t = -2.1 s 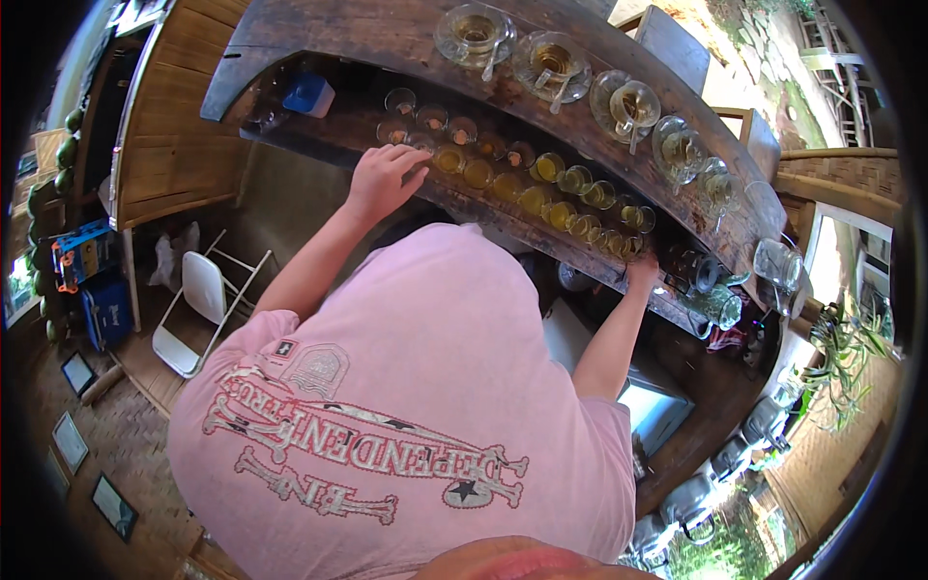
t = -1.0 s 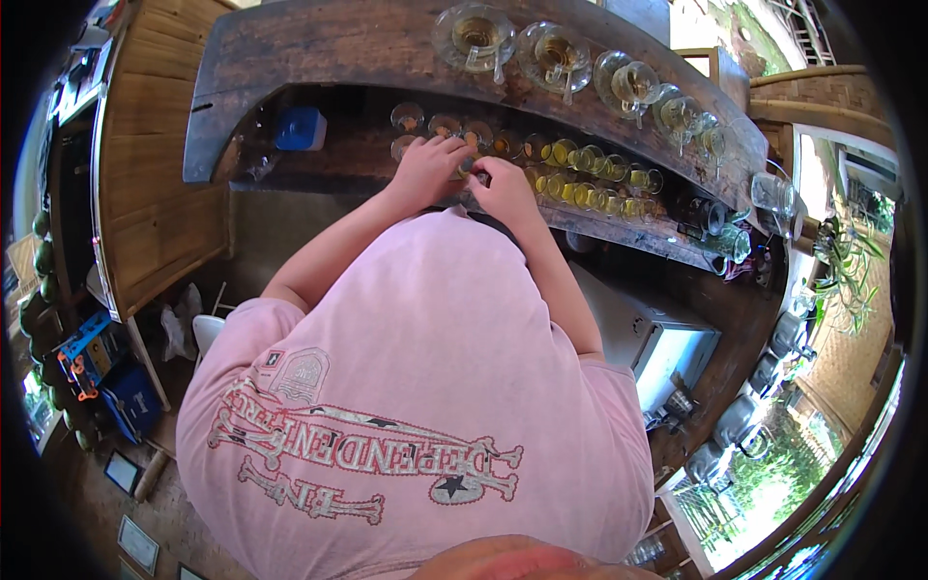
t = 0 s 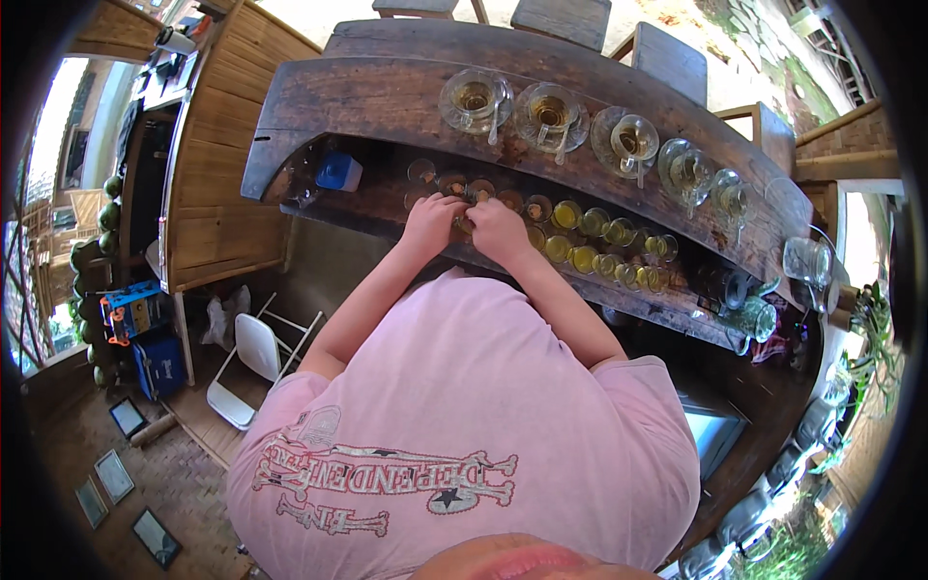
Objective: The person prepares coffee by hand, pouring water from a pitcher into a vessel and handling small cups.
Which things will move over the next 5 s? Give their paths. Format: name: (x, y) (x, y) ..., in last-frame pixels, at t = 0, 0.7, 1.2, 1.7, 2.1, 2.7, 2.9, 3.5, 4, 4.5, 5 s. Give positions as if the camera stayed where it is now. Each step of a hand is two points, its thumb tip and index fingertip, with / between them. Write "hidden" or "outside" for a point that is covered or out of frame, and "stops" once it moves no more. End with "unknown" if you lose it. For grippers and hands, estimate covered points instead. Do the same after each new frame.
small metal spoon: (463, 215) (476, 220) (487, 220) (493, 217) (489, 215) (489, 213) (489, 215) (489, 218) (482, 219) (486, 213) (491, 216)
right hand: (473, 218)/(473, 218) (481, 220)/(481, 217) (489, 220)/(490, 216) stops

